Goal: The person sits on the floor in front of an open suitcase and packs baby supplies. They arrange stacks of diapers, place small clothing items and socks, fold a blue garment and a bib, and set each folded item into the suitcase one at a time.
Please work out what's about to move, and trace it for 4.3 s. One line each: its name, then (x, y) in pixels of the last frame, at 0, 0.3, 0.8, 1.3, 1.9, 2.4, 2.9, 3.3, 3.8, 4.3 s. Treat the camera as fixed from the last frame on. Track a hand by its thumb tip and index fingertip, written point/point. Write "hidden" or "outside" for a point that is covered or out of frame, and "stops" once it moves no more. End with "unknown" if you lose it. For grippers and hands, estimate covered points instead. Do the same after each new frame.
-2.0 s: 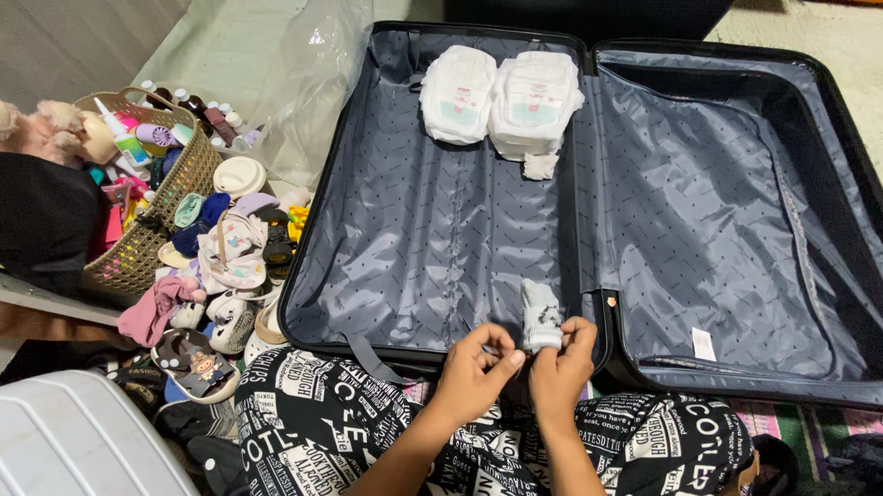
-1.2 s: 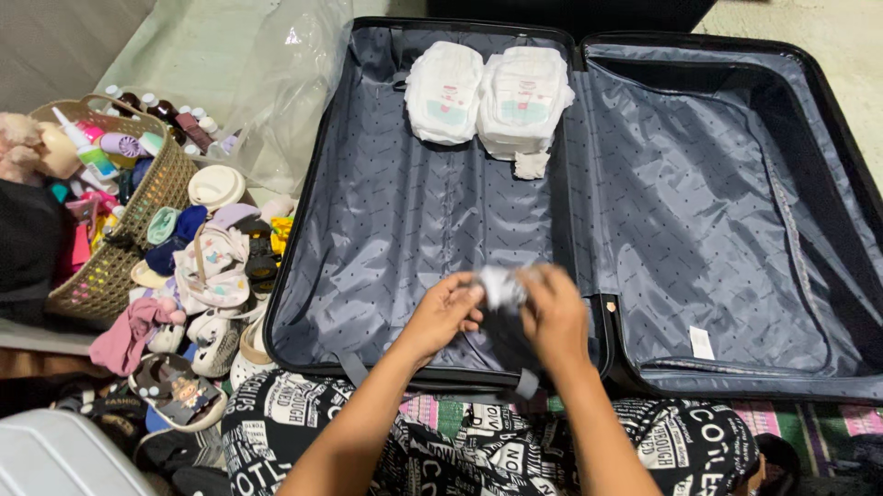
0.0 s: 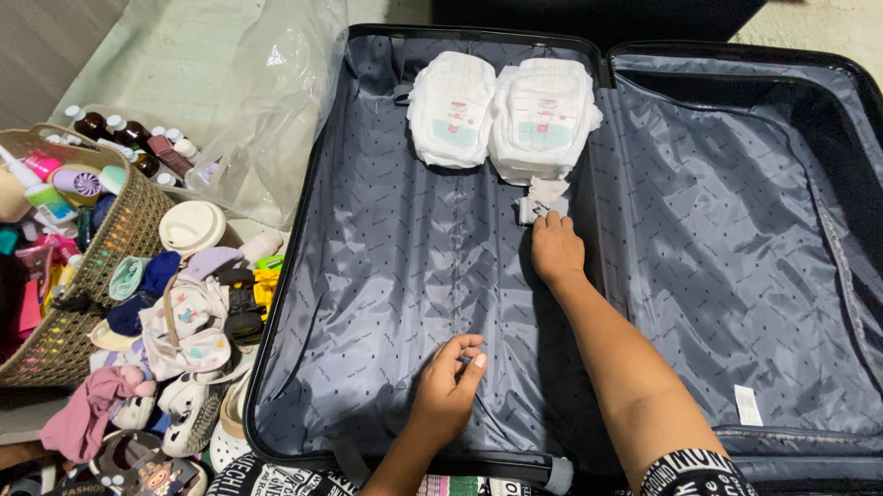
white and purple socks: hidden hidden hidden hidden hidden (151, 330) (346, 323) (484, 363) (529, 277) (542, 234)
left hand: (481, 358)/(479, 341) (484, 350)/(480, 333) (306, 309)/(305, 290) (136, 376)/(112, 345) (177, 320)/(155, 314) (175, 336)/(135, 337) (313, 304)/(323, 291) (455, 343)/(460, 329) (457, 346)/(455, 326) (461, 355)/(463, 339)
right hand: (541, 234)/(542, 229) (525, 239)/(537, 229) (517, 336)/(523, 316) (511, 348)/(516, 338) (514, 354)/(517, 346) (512, 358)/(516, 351) (515, 356)/(517, 348) (513, 382)/(515, 343) (541, 289)/(541, 290) (532, 234)/(530, 225)

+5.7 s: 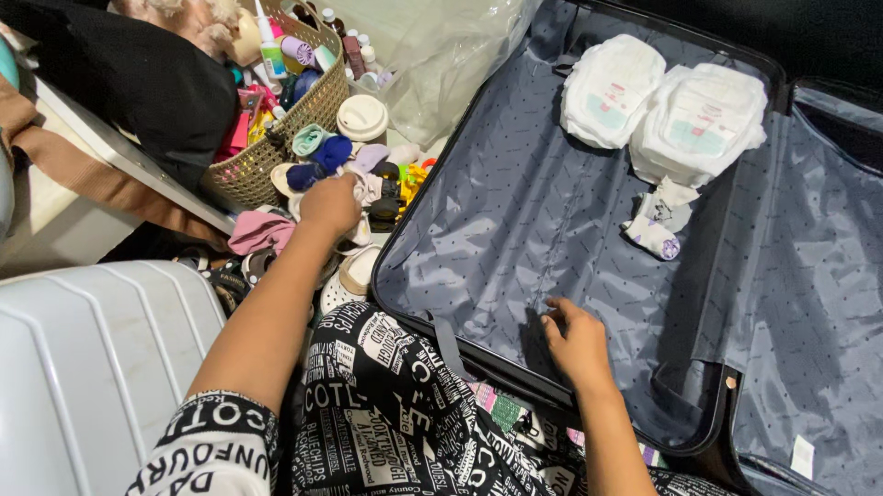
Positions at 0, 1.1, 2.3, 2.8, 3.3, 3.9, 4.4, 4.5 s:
blue socks with white logo: (320, 163) (322, 178) (573, 382) (570, 378) (589, 355) (601, 389) (609, 398) (611, 398)
white patterned bib: (353, 197) (344, 251) stops
left hand: (357, 205)/(350, 183) (317, 188)/(315, 170) (563, 349)/(566, 339) (544, 324)/(544, 330) (519, 293)/(523, 298) (571, 352)/(578, 299) (576, 372)/(564, 346) (575, 381)/(579, 340)
right hand: (545, 319)/(550, 301) (544, 317)/(548, 303) (594, 364)/(596, 353) (590, 354)/(589, 350) (640, 375)/(633, 367) (622, 381)/(621, 371) (650, 380)/(650, 364) (657, 383)/(659, 366)

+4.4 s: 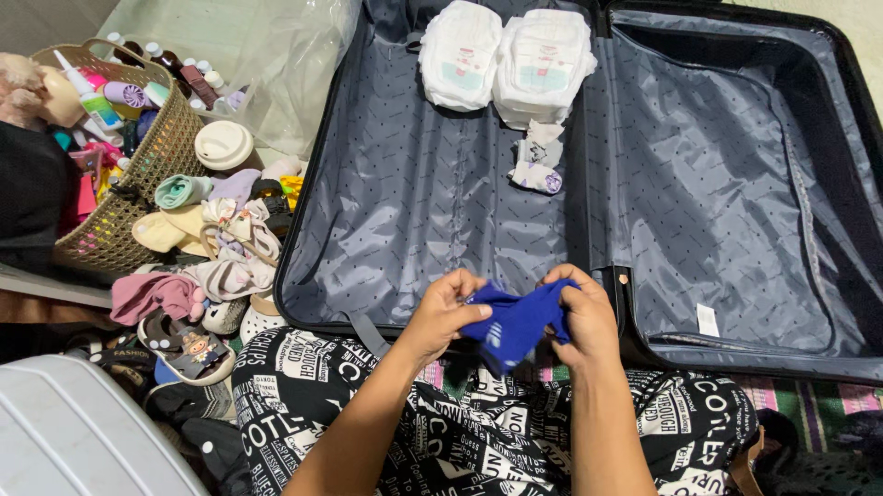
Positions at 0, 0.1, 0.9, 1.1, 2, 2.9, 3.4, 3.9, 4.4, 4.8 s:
blue socks with white logo: (516, 321) (517, 320) (522, 284) (515, 281) (506, 309) (499, 301) (510, 312) (491, 313) (491, 307) (524, 328)
left hand: (489, 311)/(473, 293) (490, 319)/(483, 282) (459, 280)/(467, 261) (449, 274)/(472, 266) (504, 360)/(504, 265) (480, 312)/(458, 239) (470, 288)/(461, 249) (473, 306)/(467, 252) (488, 298)/(471, 255) (443, 266)/(449, 246)
right hand: (554, 295)/(549, 281) (559, 295)/(555, 280) (580, 288)/(587, 270) (556, 281)/(568, 276) (540, 282)/(551, 257) (547, 300)/(543, 296) (541, 304)/(529, 315) (514, 315)/(523, 334) (491, 323)/(503, 331) (542, 314)/(546, 317)

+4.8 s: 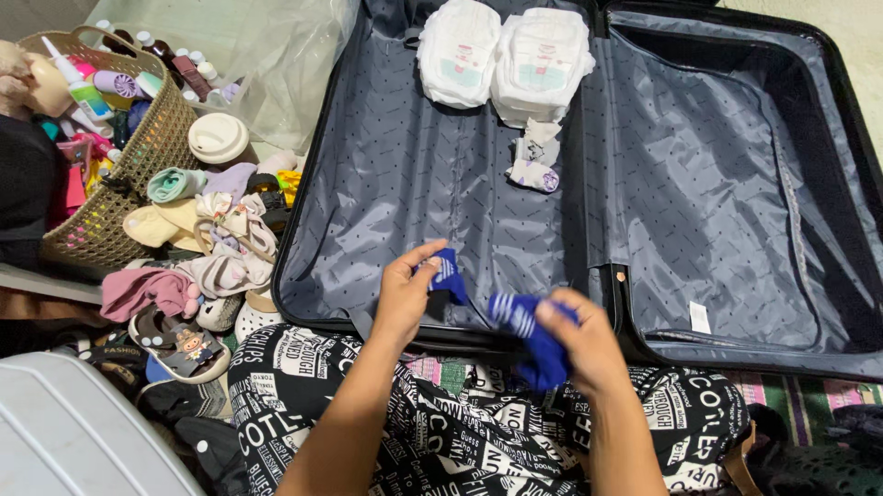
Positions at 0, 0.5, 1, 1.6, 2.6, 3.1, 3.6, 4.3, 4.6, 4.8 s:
blue socks with white logo: (521, 325) (474, 287) (487, 316) (476, 319) (476, 284) (490, 277) (499, 276) (493, 309) (481, 354) (501, 327)
left hand: (441, 263)/(447, 243) (439, 262)/(468, 268) (465, 309)/(487, 281) (456, 266)/(460, 261) (419, 243)/(446, 232) (484, 296)/(485, 252) (486, 294)/(485, 278) (474, 274)/(480, 269) (510, 310)/(518, 308) (481, 283)/(505, 292)
right hand: (540, 312)/(544, 315) (500, 318)/(478, 291) (501, 320)/(498, 290) (473, 314)/(473, 313) (525, 291)/(531, 292) (502, 281)/(505, 281) (494, 295)/(501, 278) (507, 335)/(499, 299) (517, 380)/(484, 336) (555, 398)/(504, 345)

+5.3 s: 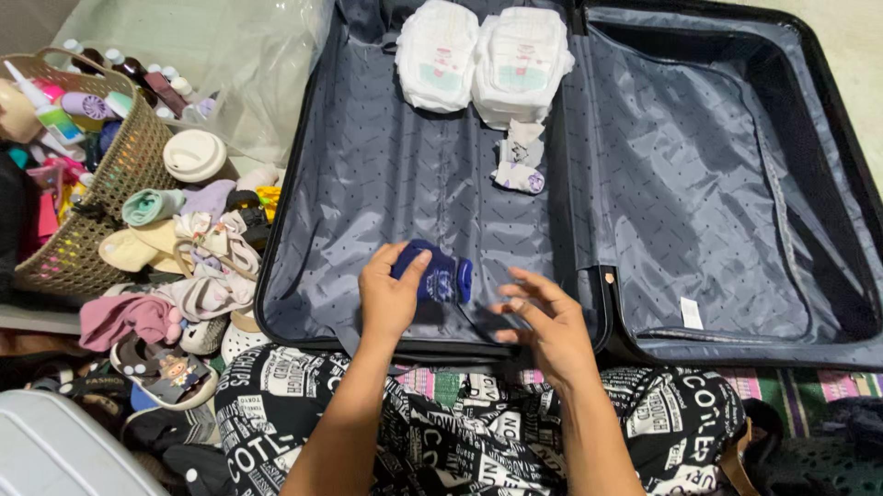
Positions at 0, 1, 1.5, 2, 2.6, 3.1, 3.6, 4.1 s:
blue socks with white logo: (433, 274) (531, 199) (532, 199) (515, 198) stops
mint green socks: (150, 207) (150, 207) (150, 207) (150, 207) (150, 207) (153, 192) (156, 178) (448, 281)
left hand: (436, 261)/(427, 252) (450, 274)/(446, 255) (457, 270)/(451, 250) (213, 248)/(206, 231) (236, 218)/(210, 200) (191, 196)/(178, 193) (176, 196)/(166, 195) (434, 285)/(441, 279)
right hand: (510, 306)/(508, 270) (526, 196)/(520, 201) (529, 196)/(526, 198) (486, 252)/(489, 250) (444, 287)/(449, 285) (442, 291)/(447, 289) (440, 293)/(447, 291) (461, 293)/(463, 261)

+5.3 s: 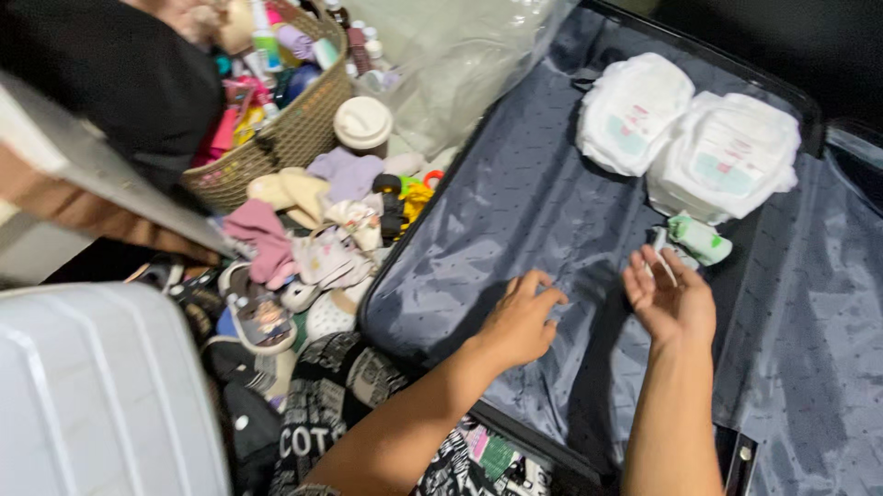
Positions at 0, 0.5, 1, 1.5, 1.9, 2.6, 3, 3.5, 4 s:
white patterned bib: (328, 258) (316, 240) (303, 221) (173, 202) (347, 282) hidden hidden hidden hidden
bunch of white and lavender cloths: (352, 201) (352, 201) (352, 201) (352, 201) (362, 198) (205, 165) (222, 247) (337, 283) (329, 304)
left hand: (551, 326)/(561, 302) (395, 238)/(385, 206) (266, 230)/(251, 195) (178, 225)/(187, 216) (365, 252)/(356, 163) (188, 168)/(126, 137) (215, 263)/(154, 222) (326, 295)/(325, 263) (366, 245)/(357, 191)
right hand: (671, 262)/(662, 253) (545, 360)/(552, 347) (550, 352)/(555, 346) (552, 351)/(555, 346) (553, 356)/(557, 350) stops

